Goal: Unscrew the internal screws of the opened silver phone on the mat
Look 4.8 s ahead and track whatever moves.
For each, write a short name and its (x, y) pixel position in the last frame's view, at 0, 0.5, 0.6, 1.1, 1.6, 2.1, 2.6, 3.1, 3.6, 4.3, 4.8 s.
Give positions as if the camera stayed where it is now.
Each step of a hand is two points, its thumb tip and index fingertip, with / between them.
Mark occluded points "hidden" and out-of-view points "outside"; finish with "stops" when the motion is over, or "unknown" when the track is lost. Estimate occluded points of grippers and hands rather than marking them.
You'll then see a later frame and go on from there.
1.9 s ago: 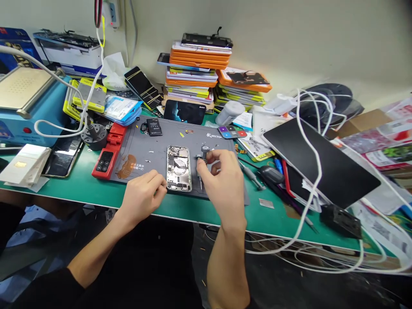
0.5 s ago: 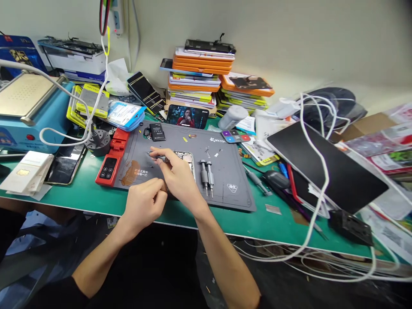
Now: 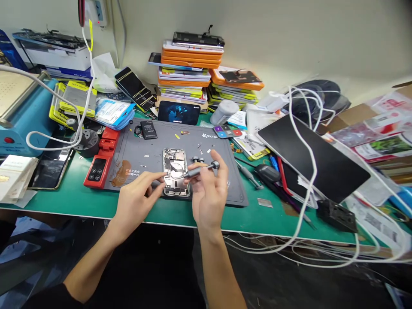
gray precision screwdriver: (198, 170) (193, 171) (193, 171) (194, 171) (195, 171) (193, 173) (193, 173) (193, 175) (220, 164) (203, 166) (192, 167)
left hand: (163, 183)/(166, 176) (168, 189)/(170, 187) (167, 188)/(169, 187) (167, 187)/(172, 186) (169, 189)/(173, 186) (168, 189)/(173, 188) (168, 190)/(174, 189) (175, 198)/(177, 190) (158, 181)/(154, 197) (159, 183)/(153, 201) (158, 186)/(149, 203)
right hand: (203, 167)/(211, 151) (190, 170)/(204, 153) (190, 170)/(203, 153) (192, 169)/(203, 153) (192, 171)/(202, 151) (192, 171)/(201, 153) (191, 172)/(201, 154) (193, 173)/(200, 154) (200, 167)/(229, 149) (190, 169)/(211, 153) (179, 174)/(197, 156)

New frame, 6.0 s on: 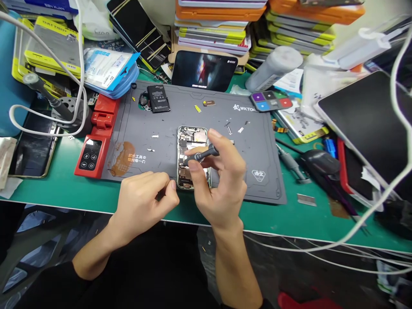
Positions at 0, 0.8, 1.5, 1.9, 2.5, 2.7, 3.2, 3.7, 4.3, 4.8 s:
gray precision screwdriver: (203, 155) (198, 159) (205, 157) (202, 161) (202, 159) (201, 160) (293, 170) (298, 177) (291, 175) (287, 177)
left hand: (169, 180)/(159, 200) (173, 176)/(168, 181) (150, 149)/(148, 148) (151, 169)/(153, 169) (162, 173)/(167, 171) (160, 175)/(164, 174) (163, 176)/(166, 174) (164, 173)/(169, 168) (170, 180)/(172, 174) (164, 175)/(164, 175)
right hand: (187, 168)/(206, 141) (202, 159)/(205, 136) (206, 162)/(211, 133) (205, 165)/(213, 136) (202, 164)/(214, 136) (200, 163)/(211, 137) (293, 170)/(345, 149) (303, 174)/(348, 156) (300, 176)/(336, 158) (298, 178)/(328, 159)

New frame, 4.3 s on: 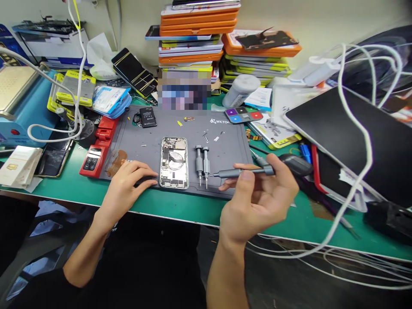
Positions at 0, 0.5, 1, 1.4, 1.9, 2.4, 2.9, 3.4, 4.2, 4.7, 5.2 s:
gray precision screwdriver: (241, 172) (238, 174) (240, 174) (240, 174) (239, 174) (237, 174) (236, 173) (236, 173) (236, 172) (235, 173) (228, 170)
left hand: (155, 180)/(157, 175) (149, 175)/(149, 175) (148, 174)/(152, 168) (150, 177)/(152, 174) (151, 177)/(155, 175) (150, 176)/(153, 174) (154, 180)/(152, 175) (147, 174)/(149, 170) (154, 174)/(152, 174) (163, 177)/(163, 177) (140, 169)/(142, 168)
right hand: (245, 171)/(267, 156) (243, 173)/(263, 157) (244, 173)/(265, 158) (242, 174)/(264, 159) (242, 174)/(264, 159) (240, 172)/(261, 158) (239, 172)/(259, 158) (241, 172)/(260, 157) (240, 171)/(259, 157) (240, 171)/(258, 158) (230, 170)/(249, 154)

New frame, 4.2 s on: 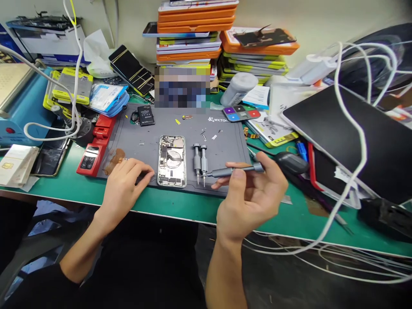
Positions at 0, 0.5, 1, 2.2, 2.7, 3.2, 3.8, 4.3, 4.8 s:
gray precision screwdriver: (233, 171) (232, 171) (225, 169) (179, 166) (179, 165) (177, 165) (180, 166) (186, 168) (179, 166)
left hand: (151, 173)/(150, 173) (161, 176)/(161, 176) (138, 168)/(140, 167) (154, 187)/(160, 180) (153, 185)/(160, 182) (153, 186)/(159, 183) (153, 186)/(160, 179) (156, 182)/(160, 175) (158, 183)/(161, 177)
right hand: (237, 170)/(255, 156) (236, 170)/(254, 156) (227, 168)/(245, 153) (178, 163)/(192, 142) (179, 164)/(190, 144) (178, 165)/(187, 143) (181, 165)/(189, 144) (176, 172)/(193, 154) (170, 172)/(182, 152)

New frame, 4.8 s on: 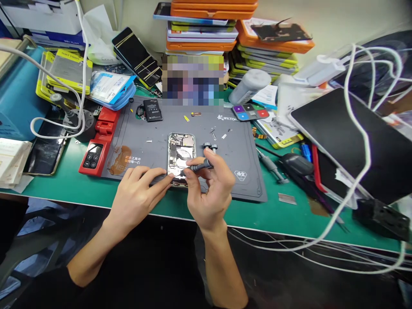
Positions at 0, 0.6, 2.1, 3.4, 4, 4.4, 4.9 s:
gray precision screwdriver: (198, 167) (194, 166) (188, 166) (204, 172) (149, 170) (214, 166) (197, 168)
left hand: (168, 183)/(171, 177) (168, 185)/(172, 176) (162, 181)/(169, 173) (165, 185)/(171, 177) (141, 176)/(140, 193) (155, 179)/(158, 183) (168, 192)/(171, 190)
right hand: (184, 172)/(209, 153) (184, 173)/(201, 152) (196, 168)/(194, 147) (192, 175)/(227, 163) (165, 180)/(148, 180) (221, 169)/(241, 145) (192, 170)/(210, 140)

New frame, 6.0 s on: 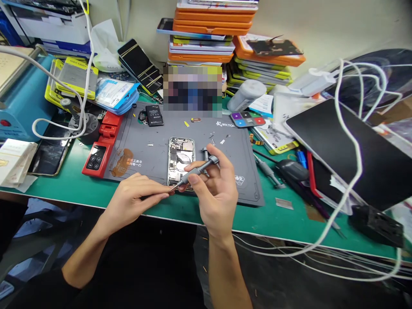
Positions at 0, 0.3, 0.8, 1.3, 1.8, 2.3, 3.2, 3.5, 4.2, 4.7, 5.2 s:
gray precision screwdriver: (196, 171) (196, 170) (195, 171) (205, 173) (191, 169) (181, 170) (183, 172) (185, 170) (187, 171) (229, 173) (227, 170)
small silver metal bracket: (150, 145) (150, 145) (150, 145) (150, 145) (150, 145) (150, 145) (149, 145) hidden hidden hidden (170, 170)
left hand: (168, 194)/(176, 191) (169, 194)/(175, 192) (169, 196)/(177, 194) (160, 182)/(161, 188) (163, 185)/(162, 190) (163, 184)/(164, 191) (144, 148)/(144, 143) (146, 144)/(145, 146) (140, 162)/(140, 163) (169, 169)/(167, 170) (168, 176)/(172, 173)
right hand: (191, 173)/(206, 147) (190, 174)/(205, 145) (190, 174)/(203, 146) (188, 178)/(224, 160) (179, 176)/(199, 156) (178, 178)/(190, 158) (187, 174)/(189, 158) (184, 175)/(192, 156) (185, 179)/(197, 159) (228, 177)/(264, 156) (226, 175)/(258, 156)

